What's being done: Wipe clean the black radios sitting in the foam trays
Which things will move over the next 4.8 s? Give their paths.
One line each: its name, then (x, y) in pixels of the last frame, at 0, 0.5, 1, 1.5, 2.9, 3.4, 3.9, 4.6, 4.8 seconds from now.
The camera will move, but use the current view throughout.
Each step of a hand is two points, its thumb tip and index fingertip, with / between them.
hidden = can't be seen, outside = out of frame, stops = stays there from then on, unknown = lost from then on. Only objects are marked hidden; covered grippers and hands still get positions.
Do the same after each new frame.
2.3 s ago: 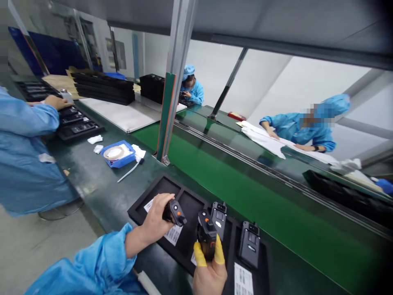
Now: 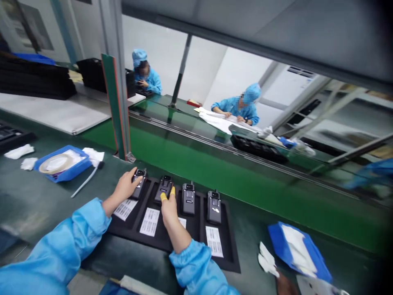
black radio: (138, 183) (146, 182) stops
black radio: (214, 206) (214, 206) (214, 206) (214, 206) (212, 236) (217, 250) (223, 263) (225, 267) (227, 270)
small white wipe: (268, 265) (268, 265) (268, 265) (266, 255) outside outside (230, 255) (225, 258) (230, 263)
left hand: (143, 177)/(140, 169) (175, 229)/(176, 220) (174, 228)/(173, 229) (216, 229)/(212, 217) (222, 248)/(224, 219) (221, 267)/(227, 239) (223, 280)/(235, 253) (226, 284)/(237, 256) (228, 284)/(241, 258)
right hand: (162, 192)/(167, 180) (220, 226)/(219, 215) (231, 267)/(227, 252) (279, 268)/(272, 267) outside outside (259, 278)/(241, 270) (254, 277)/(238, 272) (260, 282)/(242, 274)

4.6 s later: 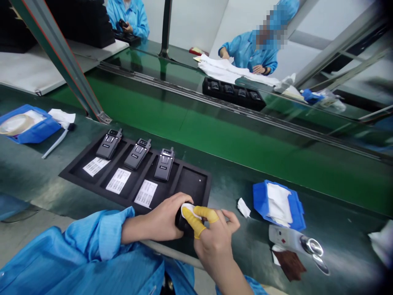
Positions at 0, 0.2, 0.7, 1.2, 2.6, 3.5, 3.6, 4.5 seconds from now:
black radio: (164, 165) (164, 165) (164, 165) (164, 165) (159, 163) (159, 204) stops
black radio: (183, 217) (184, 219) (183, 217) (183, 215) (193, 180) stops
small white wipe: (187, 210) (190, 213) (189, 209) (199, 208) (215, 221) (166, 191) stops
left hand: (178, 229)/(193, 208) (179, 230)/(195, 210) (178, 229)/(194, 209) (175, 228)/(193, 206) (177, 166)/(172, 144) (152, 214)/(172, 195) (153, 214)/(171, 195) (156, 214)/(172, 192)
right hand: (204, 225)/(189, 221) (207, 229)/(190, 223) (208, 224)/(191, 219) (212, 223)/(198, 213) (220, 234)/(217, 229) (180, 207)/(166, 197) (180, 209)/(165, 197) (178, 210)/(168, 212)

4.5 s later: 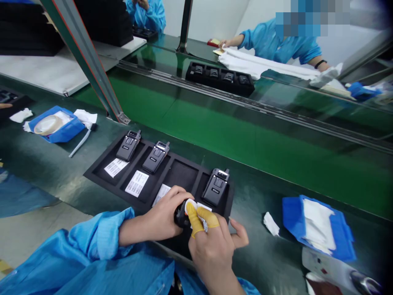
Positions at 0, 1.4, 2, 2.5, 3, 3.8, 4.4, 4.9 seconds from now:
black radio: (156, 157) (156, 157) (156, 157) (156, 157) (153, 166) (146, 196) stops
black radio: (182, 214) (182, 216) (179, 205) (182, 169) (179, 173) stops
small white wipe: (190, 206) (192, 216) (195, 220) (206, 222) (190, 201) (148, 191) (149, 187) (158, 187)
left hand: (176, 224)/(195, 201) (175, 224)/(194, 205) (175, 218)/(191, 194) (187, 167)/(180, 149) (152, 178)/(156, 156) (141, 207)/(154, 186) stops
right hand: (203, 224)/(191, 225) (209, 230)/(192, 221) (212, 238)/(197, 226) (219, 237)/(207, 226) (204, 215)/(192, 205) (159, 203)/(145, 200) (163, 198)/(147, 197) (168, 198)/(155, 193)

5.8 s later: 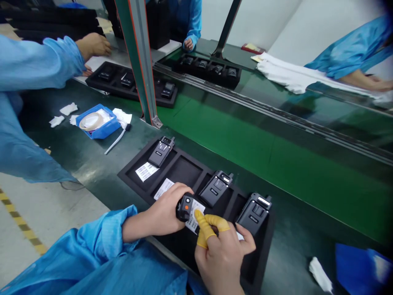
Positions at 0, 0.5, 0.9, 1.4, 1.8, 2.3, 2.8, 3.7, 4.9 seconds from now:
black radio: (161, 152) (161, 152) (161, 152) (162, 147) (156, 178) (149, 184) (149, 182) (153, 183) (167, 154)
black radio: (184, 207) (185, 207) (191, 164) (189, 168) stops
small white wipe: (197, 213) (201, 209) (207, 210) (207, 216) (194, 200) (152, 177) (161, 175) (157, 175) (223, 235)
black foam tray: (193, 207) (193, 207) (193, 207) (193, 207) (193, 207) (193, 207) (193, 207) (193, 207) (191, 196)
left hand: (179, 218)/(196, 197) (182, 218)/(195, 198) (198, 177)/(188, 159) (169, 151)/(161, 136) (154, 186)/(164, 166) (149, 193)/(157, 174) (149, 191)/(156, 171) (151, 191)/(159, 171) (158, 140)/(152, 134)
right hand: (207, 235)/(204, 246) (212, 230)/(205, 237) (218, 234)/(209, 231) (218, 235)/(210, 226) (208, 217)/(195, 207) (165, 190)/(152, 184) (172, 184)/(158, 179) (166, 188)/(158, 190) (230, 249)/(222, 236)

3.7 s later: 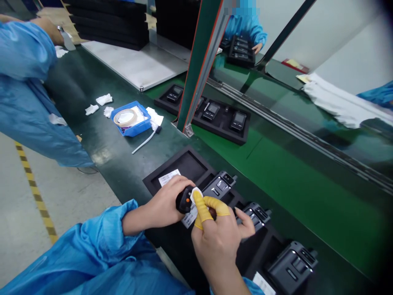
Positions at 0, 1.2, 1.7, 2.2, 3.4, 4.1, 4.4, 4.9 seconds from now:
black radio: (185, 199) (204, 171) stops
small white wipe: (196, 194) (254, 280) outside outside (330, 257) (341, 264) (347, 274) (332, 260)
black foam tray: (220, 228) (220, 220) (238, 239) (238, 235) stops
left hand: (183, 209)/(197, 190) (193, 149)/(185, 140) (205, 165)/(195, 154) unknown
right hand: (207, 214)/(195, 213) outside/(252, 280) outside outside (354, 291)/(331, 284) outside/(337, 291) outside (354, 292)/(330, 283)

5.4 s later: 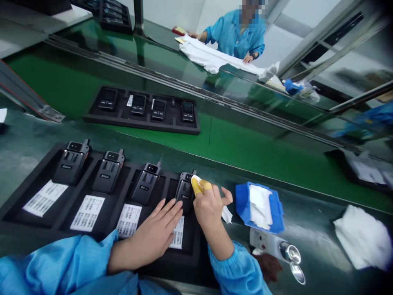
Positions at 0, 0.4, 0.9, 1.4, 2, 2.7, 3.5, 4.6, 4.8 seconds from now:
small white wipe: (195, 179) (199, 181) (204, 185) (149, 172) (151, 168) (148, 171) (150, 167) (146, 190) (149, 191)
left hand: (170, 229)/(184, 212) (170, 229)/(184, 212) (171, 237)/(182, 217) (137, 226)/(146, 206) (140, 226)/(147, 206) (138, 225)/(146, 205) (141, 227)/(147, 206) (140, 233)/(144, 214) (139, 233)/(144, 213)
right hand: (204, 191)/(196, 196) (207, 195)/(201, 199) (209, 197)/(203, 200) (159, 182)/(153, 186) (158, 178)/(154, 183) (159, 180)/(153, 183) (157, 177)/(153, 182) (152, 202)/(148, 209) (153, 203)/(149, 210)

